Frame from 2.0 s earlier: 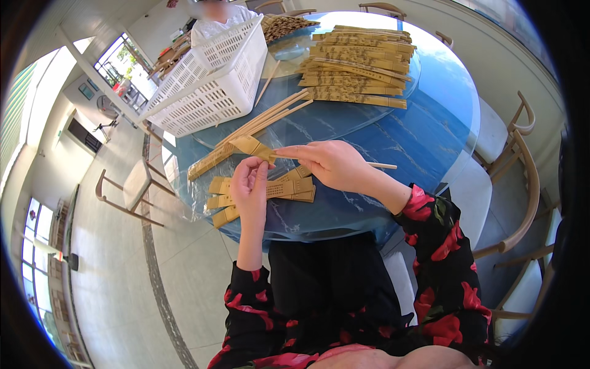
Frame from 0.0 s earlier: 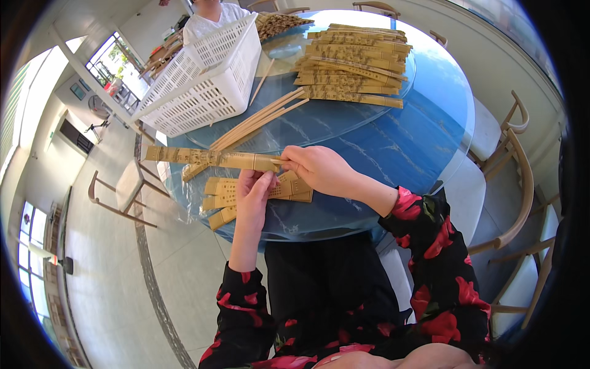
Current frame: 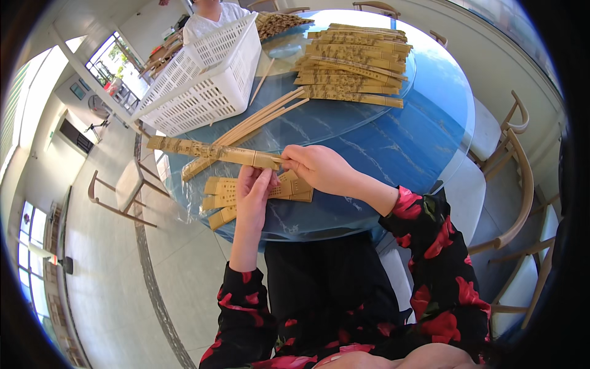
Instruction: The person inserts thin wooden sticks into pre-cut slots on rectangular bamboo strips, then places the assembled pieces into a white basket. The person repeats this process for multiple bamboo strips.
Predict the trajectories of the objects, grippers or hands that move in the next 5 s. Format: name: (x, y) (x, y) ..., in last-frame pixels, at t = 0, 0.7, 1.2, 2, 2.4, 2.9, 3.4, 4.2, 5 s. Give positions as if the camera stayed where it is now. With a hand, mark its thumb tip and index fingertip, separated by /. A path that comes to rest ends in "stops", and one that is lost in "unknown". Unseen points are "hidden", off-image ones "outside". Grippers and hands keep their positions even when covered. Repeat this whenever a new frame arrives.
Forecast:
printed tan paper chopstick sleeve: (216, 152) (224, 173) (227, 173) (212, 177) (210, 179) (205, 189) (205, 192) (201, 189) (207, 180)
thin wooden chopstick: (265, 122) (265, 122) (265, 122) (265, 122) (255, 133) (260, 109) (283, 155) (268, 171) (267, 178)
left hand: (263, 172)/(264, 160) (231, 169)/(239, 155) (244, 171)/(253, 161) (246, 170)/(253, 162) (242, 171)/(248, 163) (222, 175)/(228, 169) (215, 179)/(221, 171) (217, 177)/(225, 171) (227, 171)/(238, 166)
right hand: (288, 162)/(287, 163) (293, 161)/(282, 169) (287, 172)/(283, 176) (292, 115)/(288, 112) (298, 117)/(296, 114) (312, 118)/(304, 110) (329, 142)/(324, 141) (321, 158)/(314, 157) (277, 177)/(278, 172)

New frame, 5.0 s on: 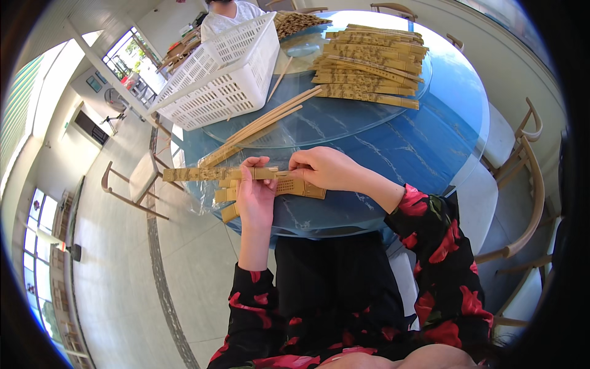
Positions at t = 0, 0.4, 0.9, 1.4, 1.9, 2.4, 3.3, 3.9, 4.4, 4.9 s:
printed tan paper chopstick sleeve: (221, 173) (225, 180) (226, 160) (228, 155) (235, 148) (243, 148) (236, 149) (236, 103) (365, 68) (369, 66)
thin wooden chopstick: (281, 173) (272, 172) (284, 187) hidden hidden hidden hidden hidden hidden hidden
left hand: (241, 165)/(252, 161) (231, 170)/(238, 167) (255, 168)/(263, 167) (256, 171)/(263, 165) (260, 175)/(263, 173) (270, 175)/(276, 164) (270, 178)/(274, 163) (266, 175)/(270, 174) (275, 175)/(280, 172) (292, 179)/(293, 177)
right hand: (291, 173)/(293, 168) (295, 167)/(301, 183) (296, 193)/(299, 195) (299, 189)/(301, 191) (295, 193)/(299, 186) (289, 182)/(292, 177) (285, 180)/(288, 189) (315, 107)/(306, 112) (400, 78)/(395, 79) (339, 104)/(339, 100)

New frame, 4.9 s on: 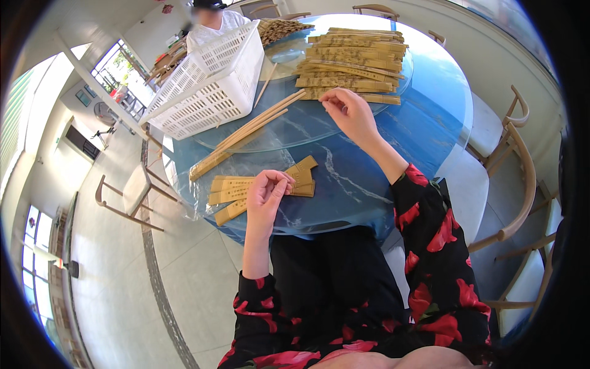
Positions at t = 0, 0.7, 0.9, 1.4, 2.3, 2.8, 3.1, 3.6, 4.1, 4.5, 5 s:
printed tan paper chopstick sleeve: (288, 174) (280, 179) (279, 180) (282, 179) (286, 143) (243, 178) (246, 183) (246, 178) (248, 182) (299, 156) (300, 167)
printed tan paper chopstick sleeve: hidden hidden hidden hidden hidden hidden hidden (236, 184) (240, 185) (244, 164) (242, 177)
left hand: (282, 180)/(283, 179) (275, 182)/(273, 174) (278, 185)/(276, 174) (281, 185)/(278, 174) (245, 182)/(245, 177) (260, 168)/(253, 169) (260, 173)/(255, 172) (279, 175)/(274, 172) (282, 176)/(280, 178) (301, 171)/(298, 150) (297, 176)/(297, 158)
right hand: (324, 106)/(323, 102) (299, 183)/(296, 176) (301, 182)/(296, 175) (302, 174)/(298, 171) (308, 119)/(306, 118) (287, 153)/(294, 168) (296, 170)/(297, 175) (297, 178)/(297, 180) (294, 168)/(292, 169) (305, 153)/(305, 153) (305, 165)/(305, 166)

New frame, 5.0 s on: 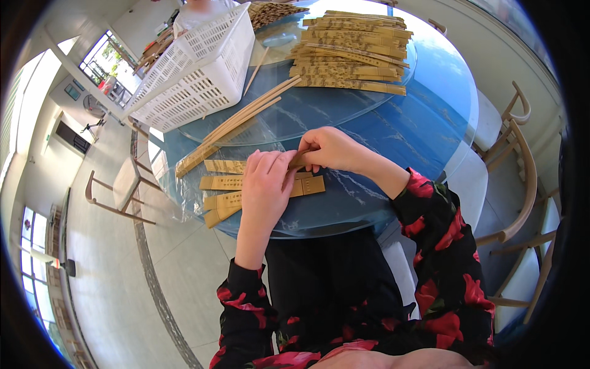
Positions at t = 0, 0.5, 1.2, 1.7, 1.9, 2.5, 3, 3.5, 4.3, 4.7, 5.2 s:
printed tan paper chopstick sleeve: (295, 161) (289, 169) (288, 170) (287, 168) (287, 163) (288, 162) (283, 160) (263, 164) (269, 164) (226, 200) (222, 196)
thin wooden chopstick: hidden hidden (253, 107) (253, 107) (253, 107) (248, 115) (265, 112) (319, 112) (310, 133) (304, 148) (302, 138)
left hand: (292, 170)/(292, 151) (294, 173)/(294, 152) (296, 174)/(295, 156) (296, 169)/(293, 155) (296, 165)/(292, 151) (296, 166)/(293, 150) (291, 163)/(286, 149) (276, 161)/(270, 147) (277, 167)/(268, 148) (268, 170)/(263, 157) (261, 164)/(256, 159)
right hand: (300, 158)/(301, 158) (299, 159)/(299, 161) (295, 162)/(298, 167) (296, 160)/(298, 165) (307, 126)/(303, 130) (292, 92)/(288, 91) (321, 82)/(316, 77) (363, 83)/(359, 88) (349, 101)/(348, 104) (344, 123)/(340, 127) (345, 118)/(341, 123)

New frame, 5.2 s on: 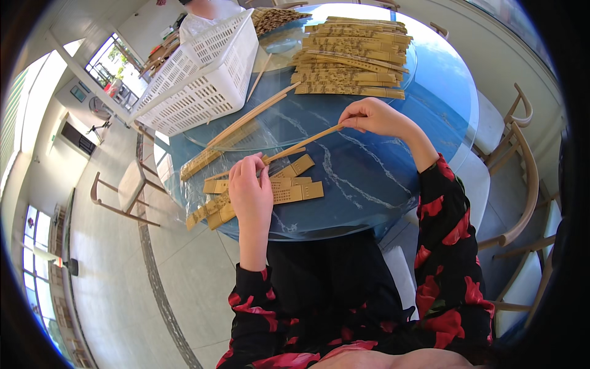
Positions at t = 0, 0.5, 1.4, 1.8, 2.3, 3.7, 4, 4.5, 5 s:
printed tan paper chopstick sleeve: (224, 200) (225, 200) (241, 188) (254, 176) (254, 180) (237, 181) stops
thin wooden chopstick: (258, 163) (258, 163) (258, 163) (258, 163) (258, 163) (264, 102) (292, 89) (330, 106) (332, 104)
left hand: (263, 169)/(258, 165) (265, 169)/(262, 168) (279, 164)/(266, 150) (277, 169)/(268, 156) (285, 172)/(279, 160) (270, 164)/(258, 150) stops
right hand: (344, 124)/(341, 129) (342, 126)/(339, 130) (305, 144)/(308, 141) (309, 138)/(306, 138) (301, 153)/(288, 159) (323, 84)/(322, 86) (363, 59)/(358, 65) (378, 57)/(375, 66) (380, 58)/(374, 66)

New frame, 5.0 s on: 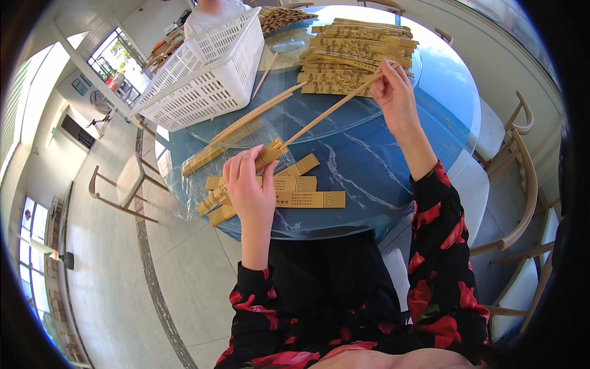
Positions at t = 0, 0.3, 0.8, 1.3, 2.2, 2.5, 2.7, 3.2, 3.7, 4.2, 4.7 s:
printed tan paper chopstick sleeve: (238, 178) (238, 178) (240, 183) (235, 152) (241, 157) (238, 157) (239, 158) (233, 156) (244, 159) stops
thin wooden chopstick: (339, 104) (331, 108) (299, 139) (308, 115) (308, 120) (305, 121) (305, 130) (292, 147) hidden hidden hidden
left hand: (272, 161)/(260, 148) (274, 162)/(262, 149) (276, 164)/(267, 151) (257, 162)/(256, 157) (222, 165)/(226, 155) (224, 166)/(225, 153) (232, 164)/(233, 151) (235, 163)/(238, 165) (247, 165)/(251, 166) (252, 168)/(258, 167) (255, 166)/(261, 169)
right hand: (386, 61)/(381, 69) (368, 67)/(364, 78) (321, 115)/(311, 127) (335, 95)/(322, 107) (334, 96)/(305, 111) (329, 103)/(299, 113) (318, 116)/(295, 122) (309, 138)/(294, 142) (301, 148)/(281, 145) (303, 146)/(283, 146) (304, 141)/(293, 145)

